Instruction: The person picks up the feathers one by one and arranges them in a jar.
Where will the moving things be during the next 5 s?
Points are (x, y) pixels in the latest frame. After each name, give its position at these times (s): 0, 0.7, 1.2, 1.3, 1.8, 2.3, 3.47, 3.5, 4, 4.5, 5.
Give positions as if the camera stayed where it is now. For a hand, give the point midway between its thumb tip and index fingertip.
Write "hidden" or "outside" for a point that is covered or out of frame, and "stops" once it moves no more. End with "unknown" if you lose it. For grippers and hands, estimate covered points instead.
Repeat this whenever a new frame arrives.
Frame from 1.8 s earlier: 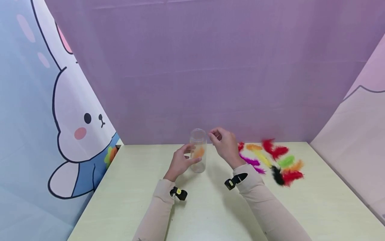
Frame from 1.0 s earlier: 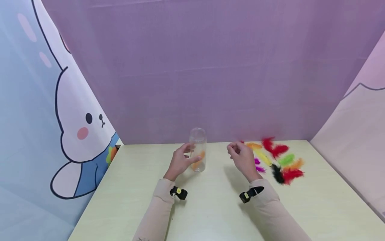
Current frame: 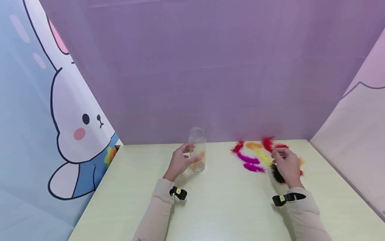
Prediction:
red feather: hidden (291, 174) (291, 174) (291, 174) (292, 174) (291, 172) (291, 155) (291, 154) (287, 151) (281, 149) (273, 148)
right hand: (272, 151) (301, 162) (307, 169) (306, 170) (304, 172) (304, 173) (306, 159) (306, 159) (302, 154) (295, 151) (288, 147)

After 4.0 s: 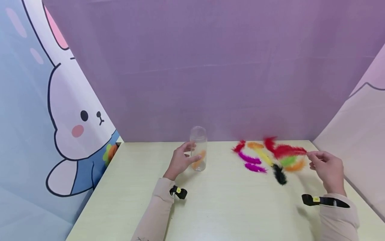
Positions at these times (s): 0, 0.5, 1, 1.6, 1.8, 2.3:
red feather: (290, 151) (284, 150) (276, 148) (265, 143) (261, 142) (250, 139)
right hand: (306, 155) (299, 152) (291, 148) (280, 143) (277, 143) (266, 140)

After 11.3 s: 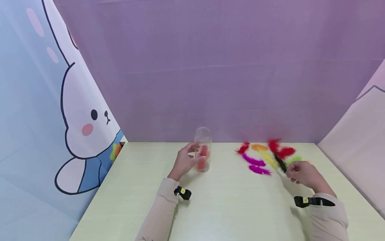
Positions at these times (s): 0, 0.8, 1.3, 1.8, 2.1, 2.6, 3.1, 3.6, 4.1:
black feather: (280, 163) (279, 154) (275, 152) (270, 153) (266, 153) (261, 150) (254, 146) (246, 138) (235, 129)
right hand: (287, 175) (287, 164) (285, 159) (282, 157) (279, 154) (274, 150) (267, 145) (259, 137) (248, 129)

